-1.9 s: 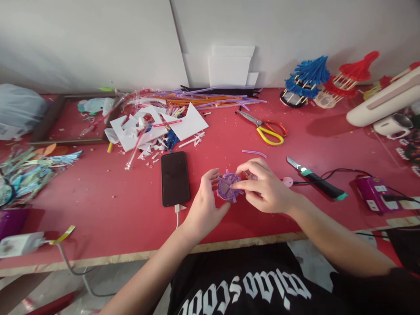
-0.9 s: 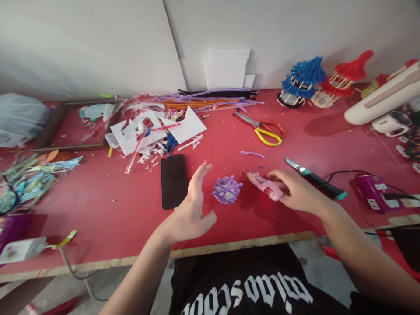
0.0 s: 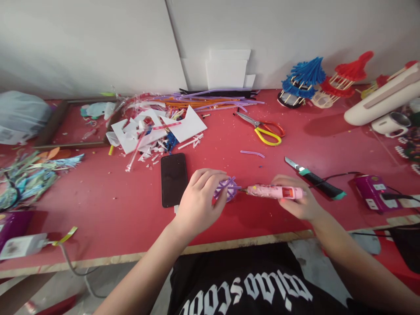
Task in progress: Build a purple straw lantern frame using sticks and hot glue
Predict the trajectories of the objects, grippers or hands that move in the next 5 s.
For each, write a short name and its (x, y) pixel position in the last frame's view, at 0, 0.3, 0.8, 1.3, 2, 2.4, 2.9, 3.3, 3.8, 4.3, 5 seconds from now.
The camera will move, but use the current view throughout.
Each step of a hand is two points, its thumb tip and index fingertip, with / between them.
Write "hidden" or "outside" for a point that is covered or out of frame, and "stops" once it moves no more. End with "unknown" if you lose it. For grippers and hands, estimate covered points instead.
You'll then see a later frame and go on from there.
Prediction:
pink hot glue gun: (273, 192) (273, 190) (270, 191) (270, 193) (271, 192) (271, 193) (269, 188) (257, 180) (256, 176) stops
left hand: (224, 189)/(229, 181) (228, 187)/(232, 184) (228, 186)/(232, 187) (226, 186)/(231, 187) (226, 188)/(231, 186) (226, 188)/(230, 186) (227, 188)/(232, 183) (218, 197)/(221, 188) (221, 201)/(223, 191) stops
right hand: (280, 199)/(279, 200) (279, 198)/(275, 197) (277, 198)/(272, 197) (276, 199)/(273, 197) (277, 198)/(281, 201) (278, 198)/(280, 201) (275, 192)/(268, 184) (265, 188)/(258, 184) (247, 191)/(239, 191) stops

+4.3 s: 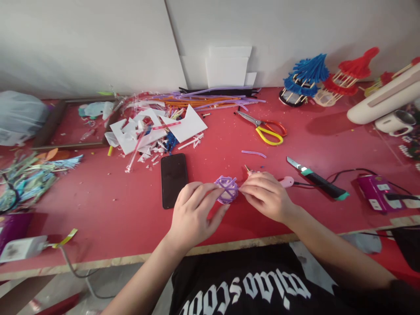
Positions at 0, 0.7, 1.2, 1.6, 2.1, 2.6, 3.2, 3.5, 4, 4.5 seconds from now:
purple straw and stick lantern frame: (226, 189) (226, 190) (226, 190) (226, 191) (233, 197) (232, 198) (233, 198) (233, 198) (229, 192) (230, 191)
pink hot glue gun: (258, 177) (258, 177) (258, 177) (258, 177) (280, 185) (277, 199) (273, 196) (274, 195) (269, 180) (261, 178)
left hand: (223, 203)/(223, 191) (223, 204)/(223, 189) (224, 206)/(222, 183) (222, 203)/(207, 171) (232, 211)/(213, 183) (229, 212)/(221, 180) (230, 212)/(223, 183) (228, 212)/(223, 183) (226, 206)/(218, 178) (229, 212)/(209, 176)
right hand: (247, 191)/(239, 193) (247, 192)/(239, 193) (260, 189)/(248, 182) (290, 192)/(273, 176) (287, 192)/(280, 189) (286, 203)/(281, 202) (283, 201)/(288, 202) (283, 202)/(291, 203) (284, 186)/(273, 177) (263, 156)/(262, 157)

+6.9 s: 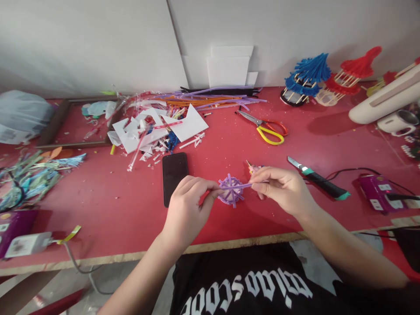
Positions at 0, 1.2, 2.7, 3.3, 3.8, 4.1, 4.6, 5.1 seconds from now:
pink hot glue gun: (260, 178) (260, 178) (260, 178) (260, 178) (276, 188) (287, 198) (282, 199) (280, 197)
left hand: (218, 189)/(218, 193) (215, 192)/(214, 197) (215, 194)/(215, 200) (212, 198)/(213, 183) (224, 188)/(230, 188) (228, 187)/(231, 188) (221, 186)/(221, 185) (222, 186)/(220, 185)
right hand: (251, 186)/(255, 188) (246, 183)/(250, 192) (244, 184)/(248, 192) (286, 185)/(274, 170) (279, 194)/(273, 185) (286, 202)/(280, 199) (282, 204)/(281, 207) (281, 202)/(285, 207)

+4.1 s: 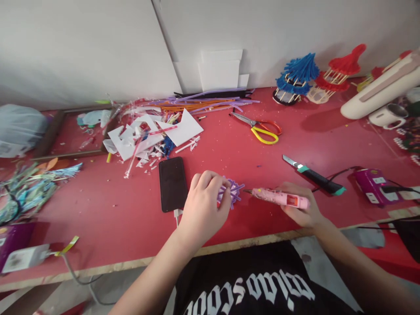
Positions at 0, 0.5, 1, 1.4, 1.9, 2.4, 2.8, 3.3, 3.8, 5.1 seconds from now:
pink hot glue gun: (280, 198) (276, 199) (274, 196) (275, 196) (272, 188) (259, 175) stops
left hand: (224, 189)/(227, 189) (218, 188)/(217, 188) (219, 189)/(216, 187) (218, 189)/(214, 182) (221, 190)/(217, 180) (230, 200)/(230, 189) (233, 205)/(231, 189) (236, 208)/(231, 190) (236, 208)/(229, 190) (226, 202)/(209, 176)
right hand: (284, 201)/(277, 198) (279, 203)/(278, 206) (278, 201)/(282, 206) (279, 201)/(283, 206) (279, 195)/(272, 184) (260, 185)/(257, 183) (248, 189)/(246, 191) (246, 187)/(247, 190) (245, 188)/(247, 190) (239, 214)/(231, 204)

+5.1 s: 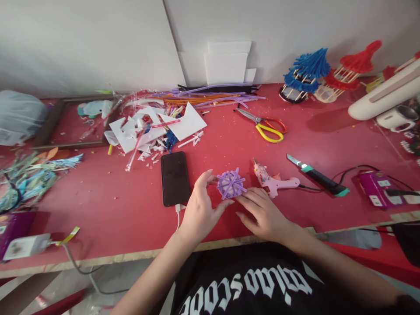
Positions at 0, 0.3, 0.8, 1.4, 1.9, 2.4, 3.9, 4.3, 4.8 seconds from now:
pink hot glue gun: (270, 181) (270, 181) (270, 181) (281, 189) (279, 196) (278, 194) (277, 189) (274, 190) (286, 167)
left hand: (227, 199)/(212, 172) (226, 201)/(209, 177) (231, 201)/(224, 172) (234, 202)/(214, 170) (227, 187)/(237, 183) (230, 187)/(236, 186) (226, 177)/(227, 177) (225, 178)/(226, 174) (225, 177)/(226, 170)
right hand: (240, 211)/(232, 200) (245, 202)/(236, 189) (288, 192)/(277, 174) (284, 198)/(281, 202) (282, 207)/(274, 207) (280, 205)/(270, 204) (281, 198)/(271, 189) (281, 196)/(271, 183) (299, 170)/(289, 159)

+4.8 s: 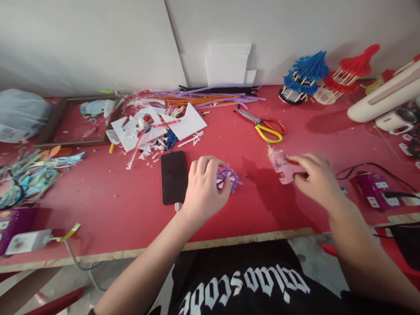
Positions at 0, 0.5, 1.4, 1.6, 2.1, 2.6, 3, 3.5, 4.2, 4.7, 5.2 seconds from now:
purple straw and stick lantern frame: (228, 179) (228, 179) (227, 180) (224, 180) (219, 172) (218, 174) (216, 173) (223, 178) (218, 175) (221, 177) (221, 178)
pink hot glue gun: (283, 166) (313, 145) stops
scissors with yellow and red handles: (261, 124) (261, 124) (260, 131) (263, 152) (274, 186) (273, 189) (271, 187) (283, 183) (278, 186) (277, 184) (283, 180)
left hand: (224, 176)/(225, 169) (228, 177)/(225, 162) (229, 191)/(214, 171) (222, 191)/(215, 169) (206, 178)/(216, 164) (204, 180)/(219, 168) (203, 185)/(219, 169) (211, 187)/(224, 166) (209, 183)/(227, 169) (216, 183)/(217, 166) (222, 191)/(214, 165)
right hand: (298, 170)/(288, 160) (323, 146)/(317, 140) (269, 140)/(271, 137) (269, 164)/(275, 162) (273, 204)/(290, 197) (272, 202)/(295, 199) (270, 202)/(291, 203) (281, 197)/(286, 188) (280, 203)/(285, 191) (279, 199)/(284, 193) (285, 197)/(289, 181)

